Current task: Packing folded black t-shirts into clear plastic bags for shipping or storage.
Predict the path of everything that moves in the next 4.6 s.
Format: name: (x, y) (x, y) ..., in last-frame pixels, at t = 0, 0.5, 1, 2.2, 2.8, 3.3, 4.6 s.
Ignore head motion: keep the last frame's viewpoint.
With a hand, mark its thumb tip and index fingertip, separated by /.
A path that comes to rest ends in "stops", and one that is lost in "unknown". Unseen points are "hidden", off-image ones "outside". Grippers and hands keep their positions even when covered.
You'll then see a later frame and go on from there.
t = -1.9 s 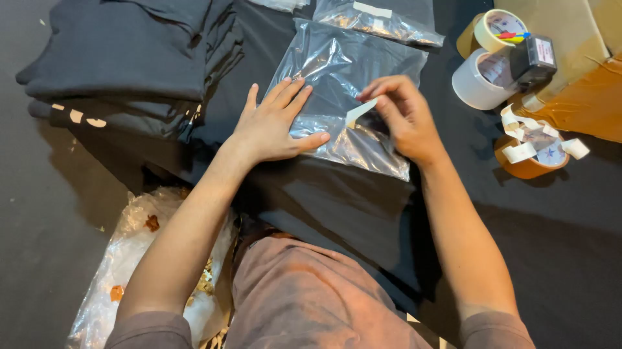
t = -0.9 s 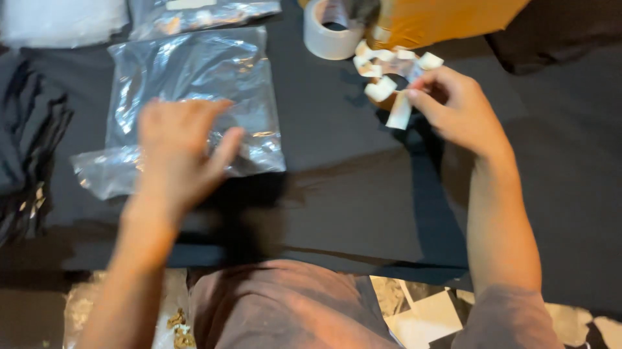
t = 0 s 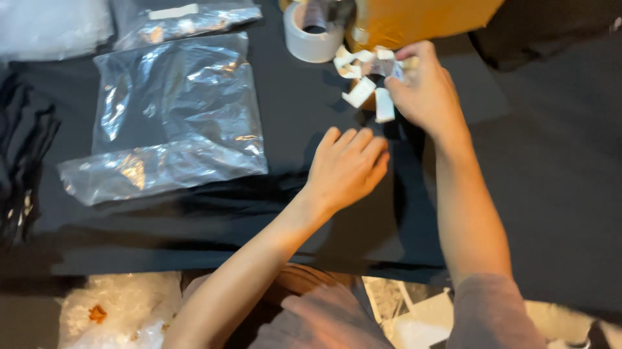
clear plastic bag with small white label: (175, 116) (161, 119) (171, 139) (179, 141) (169, 141) (157, 129) (157, 134)
folded black t-shirt: (177, 97) (177, 97) (177, 97) (171, 139) (160, 145) (174, 137) outside
left hand: (386, 151)/(376, 151) (144, 178)/(137, 164) (174, 188)/(152, 154) (96, 105)/(74, 103) (61, 101)/(78, 111) (31, 88)/(43, 93) (102, 124)/(87, 107)
right hand: (394, 82)/(400, 58) (219, 171)/(223, 156) (246, 187)/(253, 184) (226, 147)/(207, 124) (184, 135)/(219, 127) (177, 112)/(206, 71) outside

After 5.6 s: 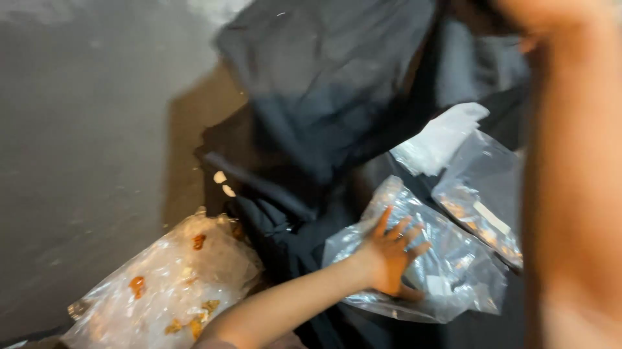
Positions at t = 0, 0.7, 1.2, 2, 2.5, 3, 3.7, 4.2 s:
clear plastic bag with small white label: (423, 257) (398, 268) (382, 293) (398, 316) (406, 304) (393, 309) (415, 297) (421, 280)
folded black t-shirt: (330, 87) (269, 148) stops
left hand: (422, 300)/(428, 244) (412, 242)/(407, 217) (375, 216)/(394, 192) (397, 209)/(400, 204) (392, 194)/(389, 181) (386, 194)/(399, 187) (397, 211)/(377, 174) (396, 203)/(390, 172)
right hand: (374, 41)/(370, 8) (420, 209)/(418, 187) outside (512, 277)/(513, 279) (537, 292)/(533, 291) (511, 293)/(511, 294) (516, 297)/(537, 290) (503, 307)/(540, 286)

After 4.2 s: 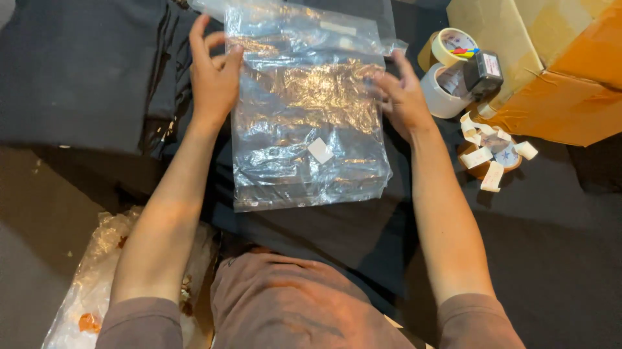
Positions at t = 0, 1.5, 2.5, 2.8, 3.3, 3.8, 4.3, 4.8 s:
clear plastic bag with small white label: (309, 111) (319, 96) (312, 109) (308, 110) (297, 120) (314, 114) (310, 119) (322, 123)
left hand: (237, 52)/(212, 27) (254, 79)/(261, 68) (251, 75)/(249, 55) (244, 85)/(241, 64) (243, 82)/(235, 67) (243, 72)/(243, 56) (245, 81)/(251, 70) (292, 85)/(292, 68)
right hand: (372, 84)/(392, 56) (373, 90)/(378, 63) (377, 78)/(377, 58) (376, 84)/(377, 69) (361, 103)/(361, 78) (366, 90)/(384, 60) (391, 87)/(387, 79) (364, 76)/(359, 64)

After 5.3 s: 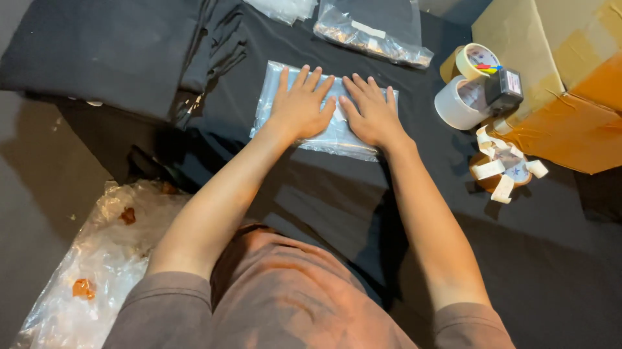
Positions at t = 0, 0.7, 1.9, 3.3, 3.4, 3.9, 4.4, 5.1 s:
clear plastic bag with small white label: (326, 111) (326, 111) (324, 113) (328, 117) (330, 117) (357, 79) (345, 92) (349, 89)
left hand: (335, 101)/(331, 81) (334, 100)/(330, 79) (333, 101)/(329, 79) (333, 95)/(339, 87) (333, 94)/(340, 89) (321, 51)/(285, 41) (324, 80)/(327, 69) (312, 78)/(314, 76)
right hand: (342, 100)/(345, 82) (340, 101)/(343, 82) (338, 103)/(343, 82) (341, 92)/(337, 68) (340, 91)/(343, 85) (396, 75)/(396, 75) (379, 93)/(374, 86) (391, 92)/(387, 87)

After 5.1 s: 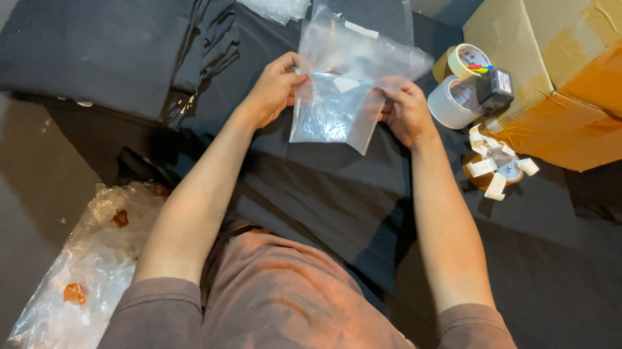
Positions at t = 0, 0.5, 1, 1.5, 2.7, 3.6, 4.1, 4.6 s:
clear plastic bag with small white label: (342, 87) (337, 102) (337, 105) (335, 100) (333, 101) stops
left hand: (305, 76)/(307, 74) (303, 78)/(308, 58) (306, 71)/(309, 57) (334, 105)/(331, 82) (334, 103)/(331, 81) (333, 103)/(330, 81) (334, 104)/(330, 81) (310, 70)/(329, 64)
right hand: (384, 90)/(380, 85) (378, 91)/(379, 74) (380, 80)/(385, 64) (336, 96)/(337, 80) (337, 96)/(335, 82) (336, 96)/(334, 80) (336, 96)/(335, 79) (363, 88)/(371, 83)

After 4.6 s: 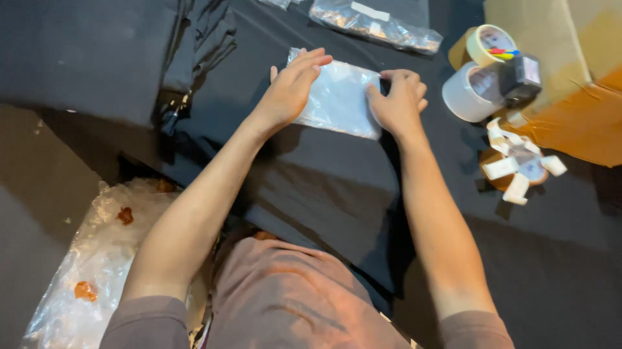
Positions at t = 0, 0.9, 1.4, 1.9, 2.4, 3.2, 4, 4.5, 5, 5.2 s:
clear plastic bag with small white label: (335, 95) outside outside outside stops
clear bag containing black t-shirt: (374, 17) (374, 17) (370, 12) (368, 24) (355, 62) (358, 67) (360, 56) (358, 57) (355, 64) (354, 62)
strip of white tape: (370, 12) (370, 12) (370, 12) (370, 12) (370, 12) (370, 12) (326, 89) (344, 89) (360, 96) (367, 95)
left hand: (314, 70)/(334, 61) outside outside (331, 46)/(325, 19) (303, 78)/(298, 72) (297, 89)/(296, 81) (304, 95)/(311, 78) stops
right hand: (372, 85)/(380, 78) (387, 22)/(381, 21) (371, 44)/(393, 12) (385, 67)/(395, 43) (368, 113)/(380, 101) (386, 165)/(383, 188) (326, 85)/(324, 85) (338, 100)/(331, 78) (372, 103)/(363, 98) (383, 103)/(374, 98)

